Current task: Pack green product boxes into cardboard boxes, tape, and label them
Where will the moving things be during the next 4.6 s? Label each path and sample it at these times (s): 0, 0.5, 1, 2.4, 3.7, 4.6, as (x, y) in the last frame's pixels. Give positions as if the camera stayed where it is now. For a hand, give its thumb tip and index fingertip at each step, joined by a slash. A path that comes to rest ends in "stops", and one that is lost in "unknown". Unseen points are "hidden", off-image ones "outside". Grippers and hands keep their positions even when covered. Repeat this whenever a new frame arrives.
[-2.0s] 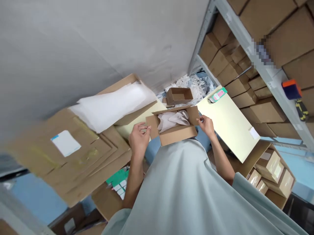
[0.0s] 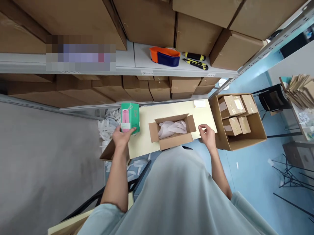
small cardboard shipping box: (173, 132) (173, 132) (173, 132) (116, 228) outside outside
green product box: hidden (177, 129) (175, 127) outside outside outside
right hand: (199, 126)/(198, 128) (190, 131)/(185, 118) (183, 128)/(182, 124) (132, 186)/(138, 182) outside outside

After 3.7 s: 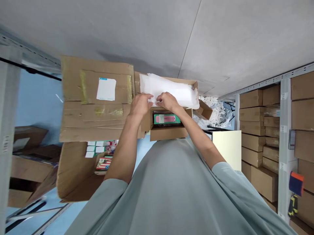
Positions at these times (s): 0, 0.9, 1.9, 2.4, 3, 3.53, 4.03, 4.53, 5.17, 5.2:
white foam sheet: (159, 91) (160, 92) (172, 124) (176, 124) (163, 125) (158, 119) (162, 119) stops
white foam sheet: hidden hidden hidden hidden hidden hidden (167, 95) (167, 95) (174, 119) (173, 119)
left hand: (151, 103)/(154, 98) (155, 101)/(155, 100) (174, 120)/(169, 116) (175, 125)/(173, 119) (161, 126)/(161, 121) (153, 113)/(155, 109) (152, 104)/(157, 104) (158, 104)/(160, 105) (168, 105)/(166, 104) (167, 105)/(166, 105)
right hand: (157, 104)/(156, 103) (160, 104)/(158, 105) (172, 124)/(166, 113) (175, 119)/(175, 118) (165, 127)/(162, 126) (160, 122)/(156, 122) (172, 108)/(169, 109) unknown

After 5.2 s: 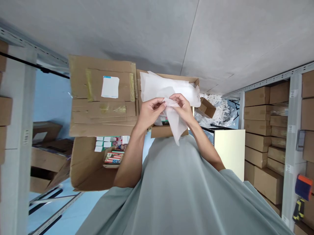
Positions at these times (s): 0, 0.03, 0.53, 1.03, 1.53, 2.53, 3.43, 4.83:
small cardboard shipping box: (167, 127) (167, 127) (167, 127) (167, 127) (167, 127) (167, 127) (167, 124) (247, 180)
green product box: (165, 121) (165, 121) (165, 121) (165, 121) (165, 121) hidden (164, 124) (257, 188)
white foam sheet: (159, 121) (159, 121) (159, 121) (159, 121) (159, 121) (159, 121) (159, 118) (261, 185)
white foam sheet: (173, 116) (173, 116) (179, 133) (182, 128) (182, 123) (179, 116) (177, 124) (259, 196)
left hand: (166, 102)/(165, 101) (166, 103)/(165, 103) (176, 116)/(173, 114) (174, 118)/(171, 117) (177, 120)/(174, 119) (177, 120)/(176, 120) (154, 119)/(149, 113) (236, 159)/(233, 157)
right hand: (165, 103)/(165, 99) (165, 105)/(165, 101) (171, 116)/(172, 114) (173, 126)/(173, 120) (178, 128)/(173, 118) (177, 119)/(174, 118) (192, 119)/(196, 116) (236, 187)/(235, 185)

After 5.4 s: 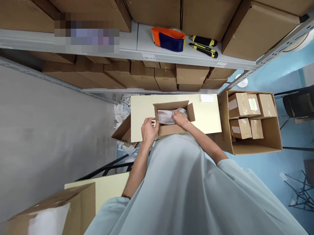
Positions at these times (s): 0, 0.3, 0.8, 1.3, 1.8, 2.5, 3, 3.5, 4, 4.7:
small cardboard shipping box: (173, 119) (174, 118) (172, 118) (172, 112) (172, 113) (172, 114) (171, 114) stops
orange and blue tape dispenser: (168, 39) (168, 39) (168, 39) (168, 39) (168, 39) (168, 39) (168, 39) (161, 34) (164, 67) (168, 114)
left hand: (157, 121)/(156, 120) (167, 124)/(168, 121) (172, 134)/(166, 121) (162, 118)/(157, 107) (166, 116)/(157, 104) (159, 115)/(159, 114) (157, 109)/(158, 108) (155, 40)/(159, 39) (167, 84)/(167, 82) (163, 123)/(160, 116)
right hand: (175, 118)/(174, 118) (178, 119)/(175, 119) (180, 131)/(178, 118) (185, 112)/(186, 99) (185, 111)/(185, 101) (185, 111)/(185, 111) (185, 106)/(184, 106) (169, 46)/(169, 34) (167, 76)/(167, 70) (168, 121)/(169, 116)

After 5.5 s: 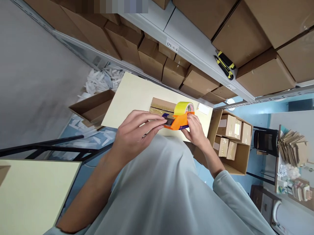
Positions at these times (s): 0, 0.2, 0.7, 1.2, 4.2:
small cardboard shipping box: (164, 110) (164, 110) (164, 110) (164, 110) (175, 115)
orange and blue tape dispenser: (179, 117) (176, 116) (160, 115) (166, 117) (198, 101)
left hand: (162, 125)/(166, 121) (157, 123)/(161, 117) (130, 106)/(135, 107) (136, 105)/(138, 109) (183, 102)/(185, 90)
right hand: (180, 126)/(178, 121) (176, 126)/(174, 121) (157, 124)/(161, 120) (159, 117)/(170, 120) (200, 107)/(199, 104)

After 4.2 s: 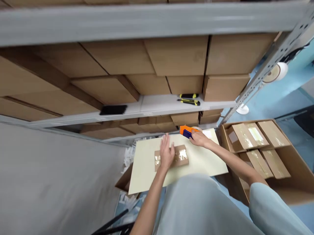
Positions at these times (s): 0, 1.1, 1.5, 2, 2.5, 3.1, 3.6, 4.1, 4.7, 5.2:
small cardboard shipping box: (172, 157) (171, 156) (172, 156) (175, 157) (178, 157) (174, 150) (175, 158) (162, 156) stops
orange and blue tape dispenser: (189, 132) (161, 100) (161, 100) (161, 100) (161, 100) (161, 100) (161, 100) (161, 100) (160, 98) (161, 122)
left hand: (172, 143)/(169, 133) (158, 160)/(155, 159) (167, 156)/(161, 162) (175, 157)/(164, 160) (164, 162)/(167, 166) (164, 166)/(164, 163) (171, 173)/(167, 168) (155, 160)/(151, 155) (146, 129)/(148, 122) (159, 136)/(160, 132)
right hand: (190, 138)/(189, 135) (181, 152)/(186, 143) (180, 149)/(185, 144) (180, 149)/(189, 142) (189, 145)/(191, 145) (190, 154)/(191, 156) (190, 166)/(191, 158) (178, 151)/(182, 142) (163, 104)/(163, 100) (159, 129)/(164, 127)

